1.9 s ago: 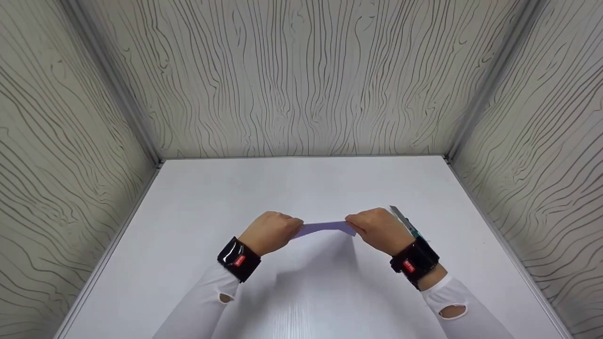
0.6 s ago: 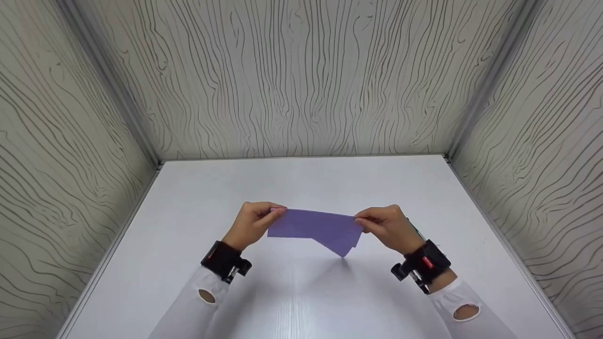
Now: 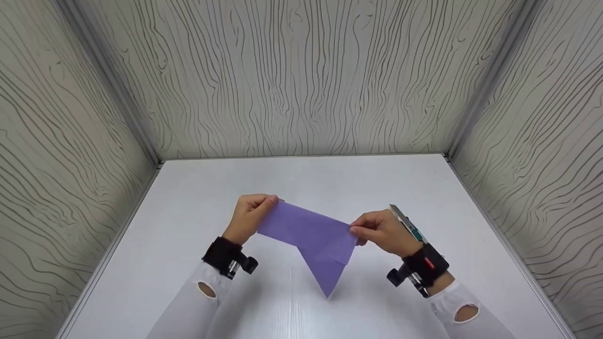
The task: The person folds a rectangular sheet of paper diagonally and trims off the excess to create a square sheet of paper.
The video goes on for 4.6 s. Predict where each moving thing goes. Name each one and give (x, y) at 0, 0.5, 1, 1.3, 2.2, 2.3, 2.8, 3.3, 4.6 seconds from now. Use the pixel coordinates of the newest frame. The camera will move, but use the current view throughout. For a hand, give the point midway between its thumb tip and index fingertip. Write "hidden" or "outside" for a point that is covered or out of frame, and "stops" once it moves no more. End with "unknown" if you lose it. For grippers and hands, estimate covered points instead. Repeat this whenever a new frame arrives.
purple paper sheet: (316, 237) (317, 248) (327, 243) (330, 246) (328, 245) (327, 245) (324, 239) (318, 236) (316, 233)
green and black utility knife: (412, 229) (412, 229) (412, 229) (412, 229) (412, 229) (412, 229) (412, 229) (400, 217) (390, 218)
left hand: (287, 209) (298, 210) (308, 233) (326, 271) (330, 285) (330, 285) (328, 281) (322, 275) (320, 271)
right hand: (356, 239) (342, 249) (351, 241) (354, 247) (355, 251) (355, 250) (371, 231) (404, 228) (398, 235)

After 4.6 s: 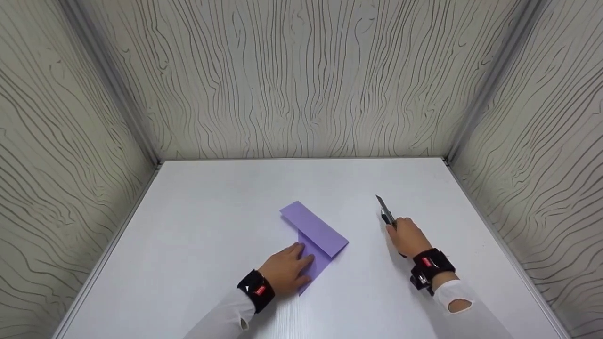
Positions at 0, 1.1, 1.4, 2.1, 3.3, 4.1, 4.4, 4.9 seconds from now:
purple paper sheet: (316, 236) (316, 236) (316, 236) (308, 233) (307, 234) stops
green and black utility knife: (391, 221) (372, 230) (363, 238) (352, 259) (359, 248) stops
left hand: (319, 274) (320, 274) (320, 274) (317, 273) (323, 271) (335, 267) (331, 269) (330, 274)
right hand: (398, 238) (374, 243) (367, 253) (361, 273) (369, 263) stops

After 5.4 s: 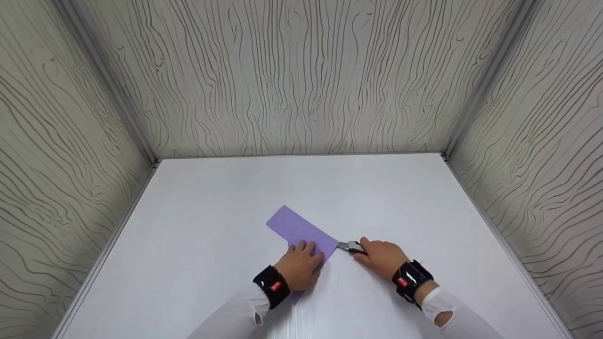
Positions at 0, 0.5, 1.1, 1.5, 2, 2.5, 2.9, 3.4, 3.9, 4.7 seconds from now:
left hand: (328, 272) (322, 275) (317, 274) (314, 274) (321, 261) (319, 256) stops

